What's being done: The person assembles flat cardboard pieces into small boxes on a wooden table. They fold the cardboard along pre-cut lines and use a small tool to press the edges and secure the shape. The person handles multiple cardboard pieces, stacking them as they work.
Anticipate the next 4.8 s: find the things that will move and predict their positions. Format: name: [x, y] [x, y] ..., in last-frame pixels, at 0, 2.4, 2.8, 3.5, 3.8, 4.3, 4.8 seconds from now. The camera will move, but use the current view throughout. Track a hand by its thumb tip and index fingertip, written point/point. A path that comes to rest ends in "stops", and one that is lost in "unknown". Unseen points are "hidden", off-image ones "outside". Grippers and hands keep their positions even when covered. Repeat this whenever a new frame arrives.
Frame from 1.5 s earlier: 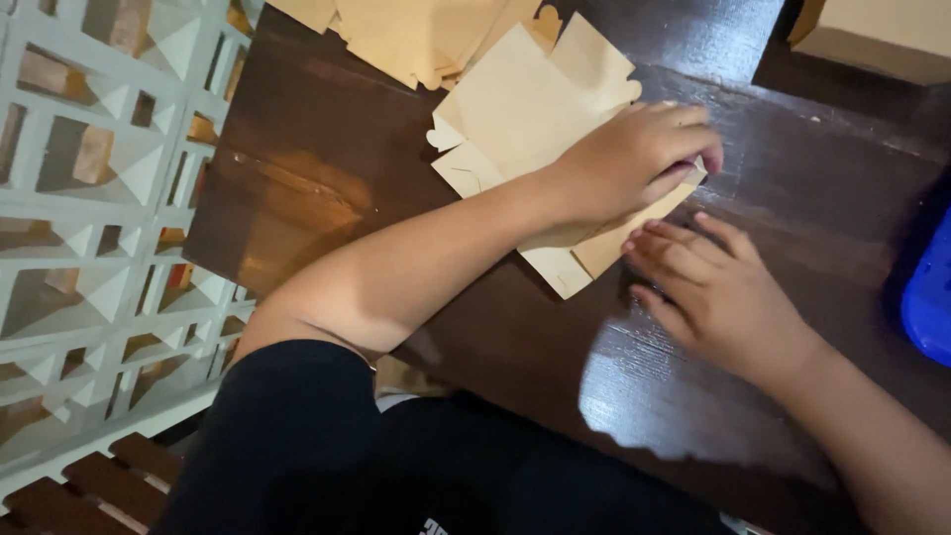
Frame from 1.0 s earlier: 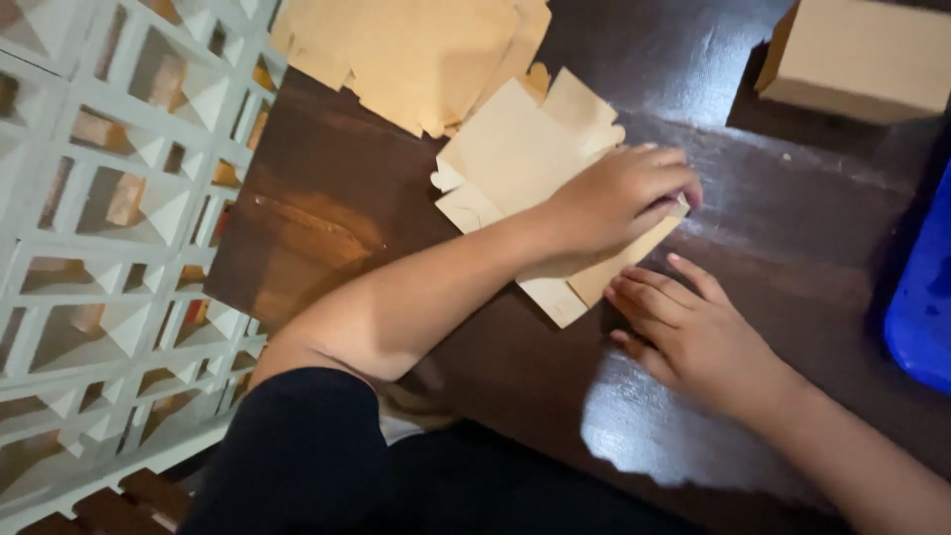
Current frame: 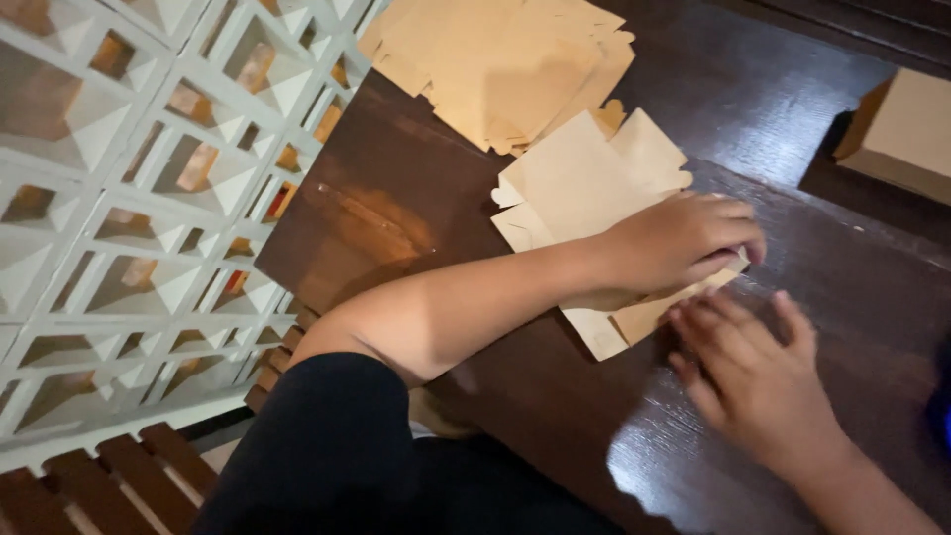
flat cream cardboard box blank: [612, 233] [597, 210] [633, 200] [631, 212] [622, 215] stops
left hand: [738, 255]/[749, 264] [729, 254]/[719, 242] [773, 239]/[786, 241] [757, 242]/[769, 249] [746, 247]/[760, 246] [737, 243]/[755, 244] [738, 246]/[749, 245]
right hand: [679, 356]/[671, 314] [700, 303]/[684, 283] [679, 356]/[672, 313] [652, 374]/[648, 329] [658, 354]/[672, 328] [639, 358]/[652, 337] [697, 306]/[708, 288]

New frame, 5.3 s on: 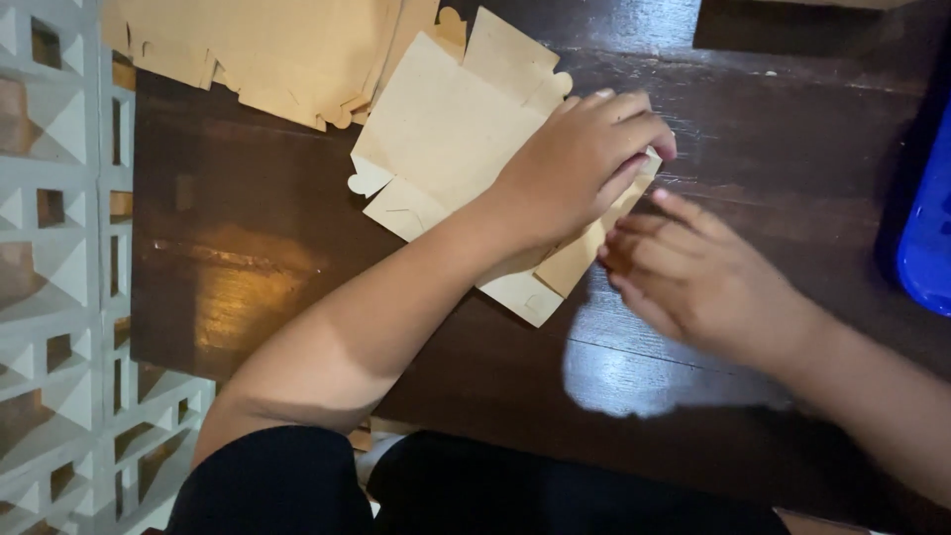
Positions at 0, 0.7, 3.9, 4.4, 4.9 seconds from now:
flat cream cardboard box blank: [501, 166] [497, 172] [509, 207] [508, 167] [492, 186]
right hand: [611, 287]/[596, 263] [635, 241]/[625, 218] [599, 324]/[589, 295] [615, 274]/[605, 256] [606, 303]/[598, 287]

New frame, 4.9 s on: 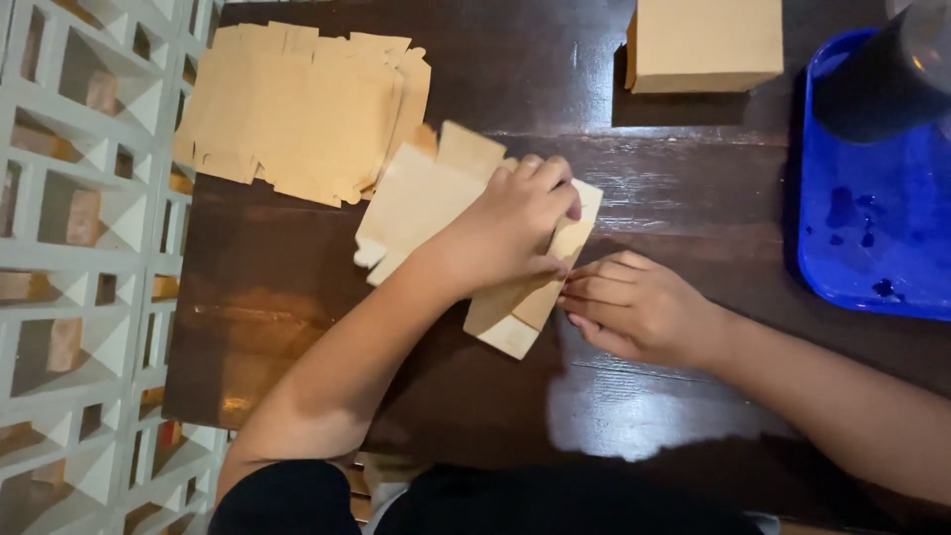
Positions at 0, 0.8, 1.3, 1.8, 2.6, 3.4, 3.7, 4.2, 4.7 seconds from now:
flat cream cardboard box blank: [473, 238] [493, 289] [541, 300] [583, 346] [574, 363] [565, 353] [559, 343] stops
left hand: [559, 273]/[564, 213] [549, 196]/[563, 169] [537, 193]/[552, 181] [588, 264]/[592, 240] [555, 257]/[567, 242] [590, 314]/[576, 239] [589, 305]/[593, 232] [589, 293]/[596, 228] [591, 301]/[588, 226]
right hand: [569, 319]/[562, 308] [606, 250]/[602, 205] [638, 254]/[635, 207] [639, 271]/[636, 211] [591, 332]/[587, 301] [598, 320]/[596, 264] [591, 323]/[599, 257] [593, 348]/[604, 282] [592, 315]/[595, 253]

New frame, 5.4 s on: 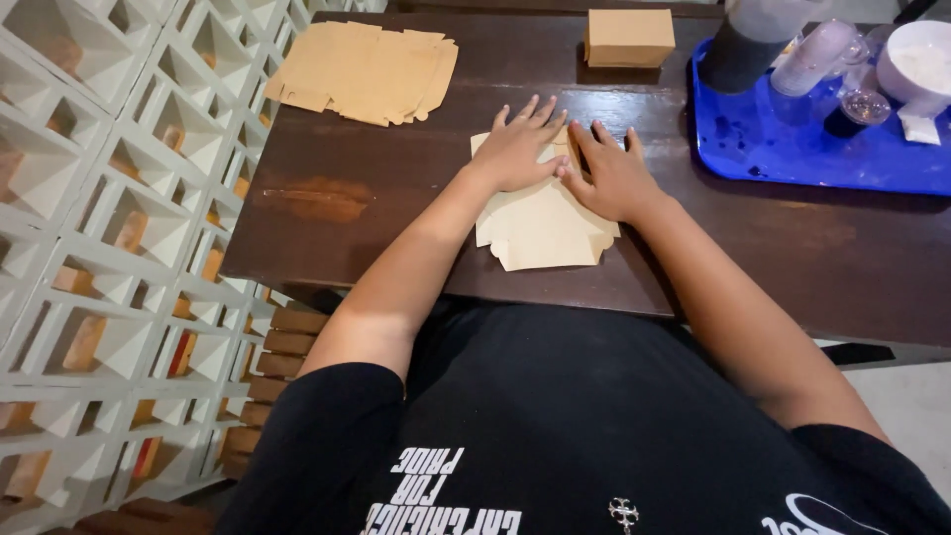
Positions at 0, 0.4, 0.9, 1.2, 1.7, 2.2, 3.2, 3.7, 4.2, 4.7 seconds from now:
left hand: [569, 157]/[567, 113] [568, 157]/[567, 112] [568, 170]/[564, 117] [573, 161]/[569, 104] [575, 161]/[565, 104] [570, 163]/[563, 106] [571, 167]/[579, 124] [579, 183]/[589, 130] [580, 188]/[577, 142] [575, 189]/[578, 143]
right hand: [557, 169]/[570, 125] [568, 182]/[574, 145] [560, 162]/[567, 116] [561, 169]/[571, 116] [552, 176]/[568, 126] [565, 189]/[570, 148] [577, 173]/[579, 164] [582, 154]/[591, 126] [579, 164]/[591, 127] [580, 169]/[589, 128]

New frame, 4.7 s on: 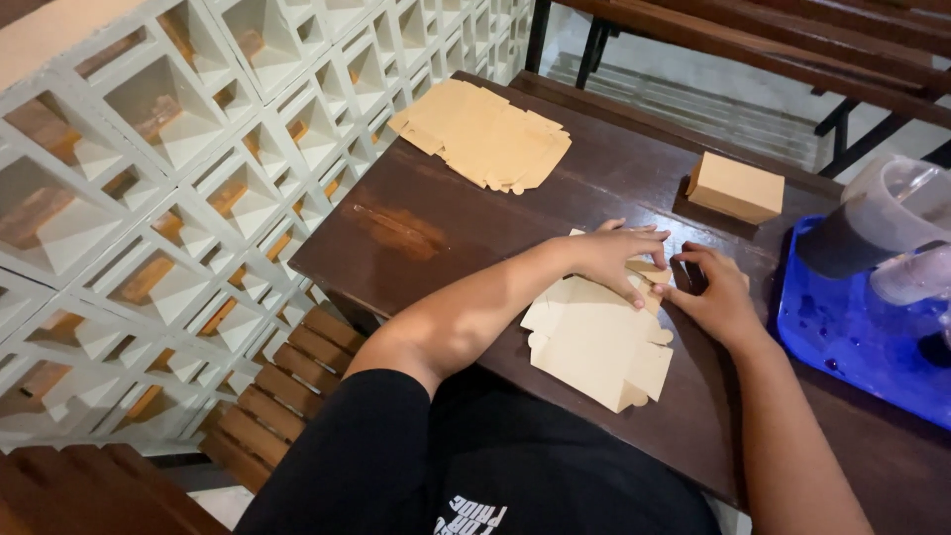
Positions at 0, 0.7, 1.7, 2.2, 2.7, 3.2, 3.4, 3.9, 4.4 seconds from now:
right hand: [652, 294]/[673, 259] [659, 289]/[676, 256] [670, 273]/[681, 257] [661, 279]/[680, 254] [658, 314]/[660, 303] [671, 289]/[672, 285] [663, 300]/[667, 299] [658, 306]/[671, 287] [661, 301]/[682, 271]

